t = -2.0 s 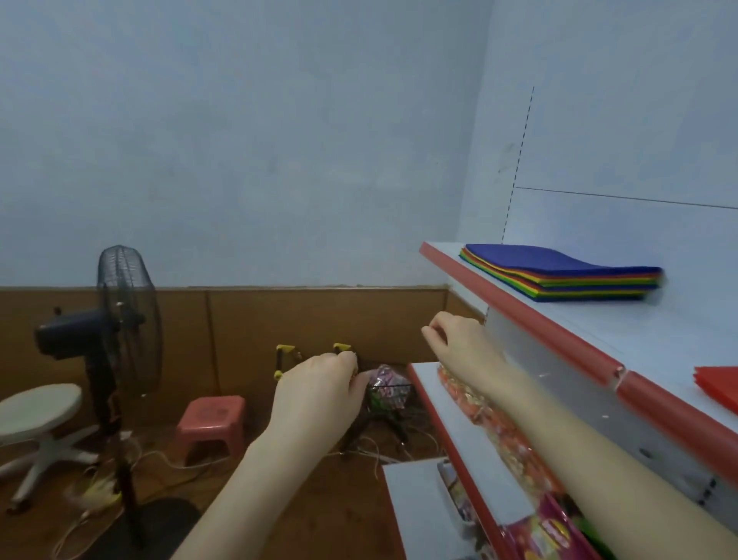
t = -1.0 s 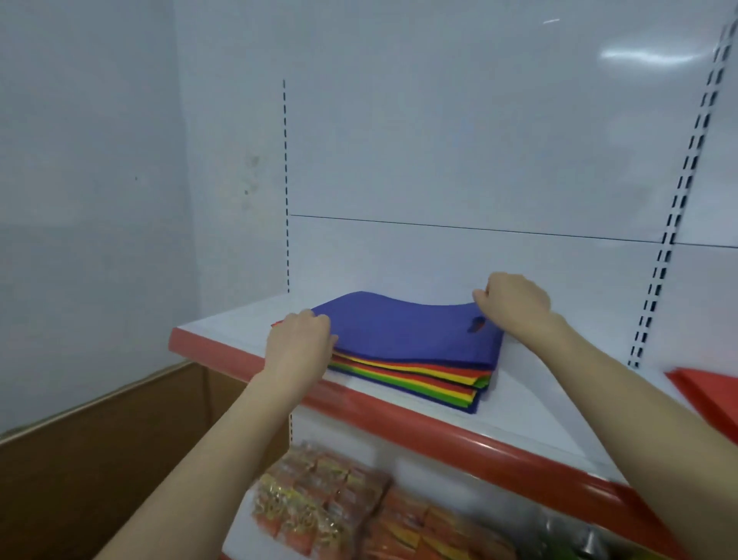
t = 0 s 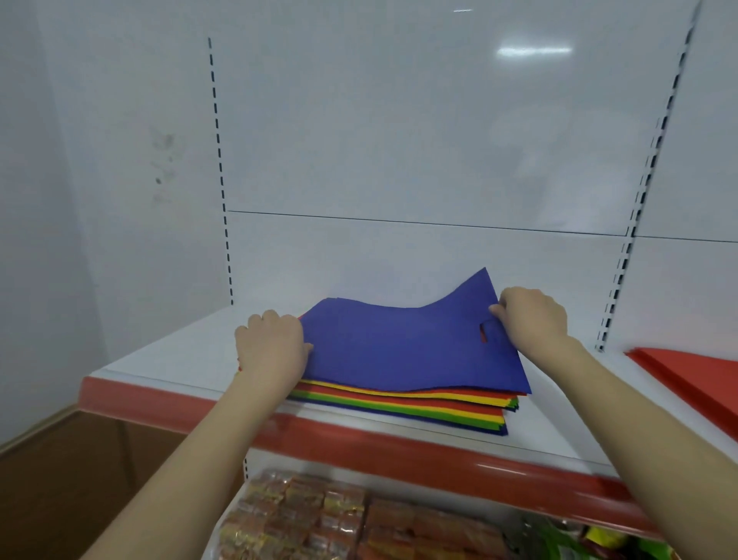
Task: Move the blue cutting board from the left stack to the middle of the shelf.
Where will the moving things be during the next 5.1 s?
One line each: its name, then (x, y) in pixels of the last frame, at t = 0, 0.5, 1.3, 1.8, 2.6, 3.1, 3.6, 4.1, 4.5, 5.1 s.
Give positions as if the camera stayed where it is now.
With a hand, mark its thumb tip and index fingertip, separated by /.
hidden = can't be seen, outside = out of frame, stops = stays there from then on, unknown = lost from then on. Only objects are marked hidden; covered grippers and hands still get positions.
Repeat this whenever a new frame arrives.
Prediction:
blue flat bag with handle slot: (406, 344) (381, 351) outside hidden hidden hidden hidden outside outside outside
left hand: (305, 334)/(283, 329) (245, 331)/(237, 339) (718, 442)/(704, 453) outside unknown
right hand: (499, 298)/(509, 313) (492, 284)/(494, 298) outside unknown

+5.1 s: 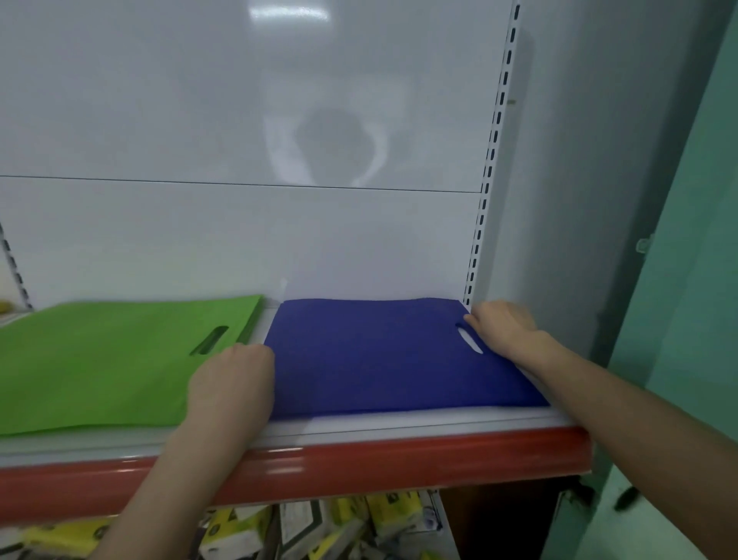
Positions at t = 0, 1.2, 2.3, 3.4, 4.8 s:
right hand: (473, 310)/(487, 330) outside unknown

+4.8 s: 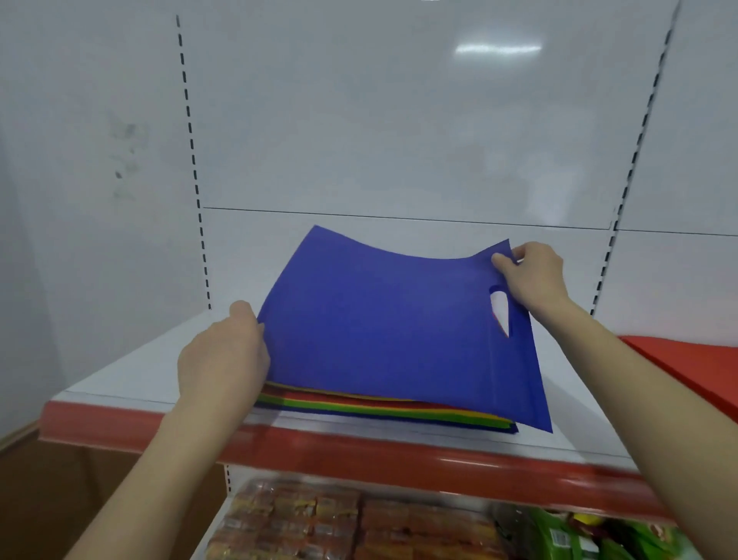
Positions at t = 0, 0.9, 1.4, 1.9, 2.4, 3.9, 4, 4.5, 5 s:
blue flat bag with handle slot: (398, 326) outside outside hidden hidden outside outside outside outside
left hand: (251, 315)/(241, 327) outside outside outside outside outside outside outside outside
right hand: (501, 255)/(512, 277) outside unknown

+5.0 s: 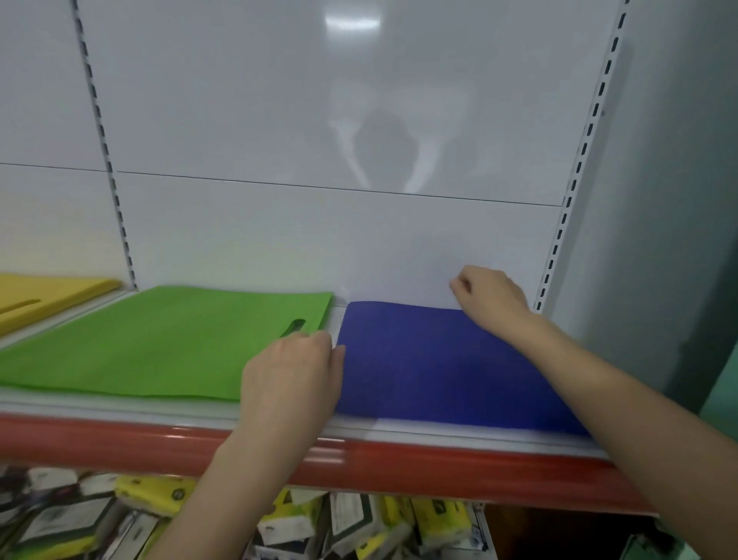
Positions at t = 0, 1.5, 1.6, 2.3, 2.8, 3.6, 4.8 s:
right hand: (459, 277)/(465, 294) outside outside outside outside outside outside

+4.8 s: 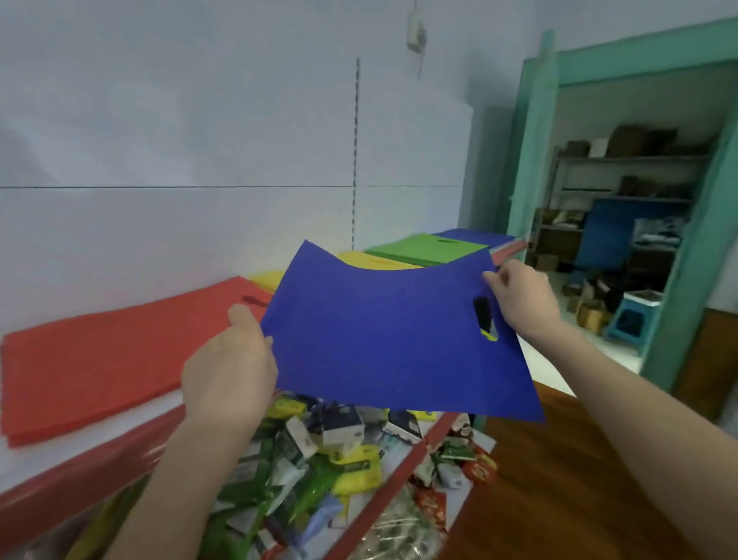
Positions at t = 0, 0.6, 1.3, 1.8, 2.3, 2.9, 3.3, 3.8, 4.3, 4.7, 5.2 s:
blue flat bag with handle slot: (392, 335) (507, 291) (549, 256) (505, 233) (468, 232) (457, 248) (456, 247) (455, 237) stops
left hand: (266, 324)/(248, 328) (443, 258)/(434, 257) (507, 237)/(503, 235) (482, 223)/(476, 221) (468, 231)/(463, 233) (469, 243)/(463, 244) (468, 242)/(464, 244) (479, 240)/(470, 245) (515, 331)/(524, 350) (548, 546)/outside unknown
right hand: (489, 268)/(499, 284) (573, 251)/(580, 262) (596, 226)/(600, 234) (538, 210)/(539, 216) (485, 203)/(486, 208) (464, 228)/(471, 230) (467, 226)/(468, 227) (451, 218)/(449, 226) (444, 280)/(436, 292) (379, 457)/(407, 435) unknown

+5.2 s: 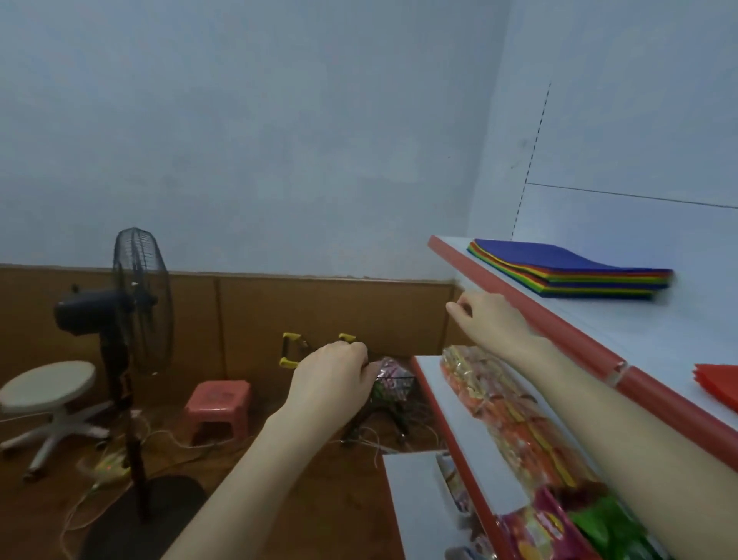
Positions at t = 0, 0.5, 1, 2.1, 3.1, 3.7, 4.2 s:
blue flat bag with handle slot: (553, 257) (553, 257) (553, 257) (550, 257) (605, 274) hidden hidden
left hand: (383, 351)/(370, 355) (417, 261)/(412, 266) (497, 244)/(492, 249) (497, 241)/(488, 240) (541, 245)/(533, 250) outside unknown
right hand: (447, 299)/(459, 320) (486, 238)/(493, 257) (641, 250)/(639, 261) (649, 254)/(643, 245) outside unknown

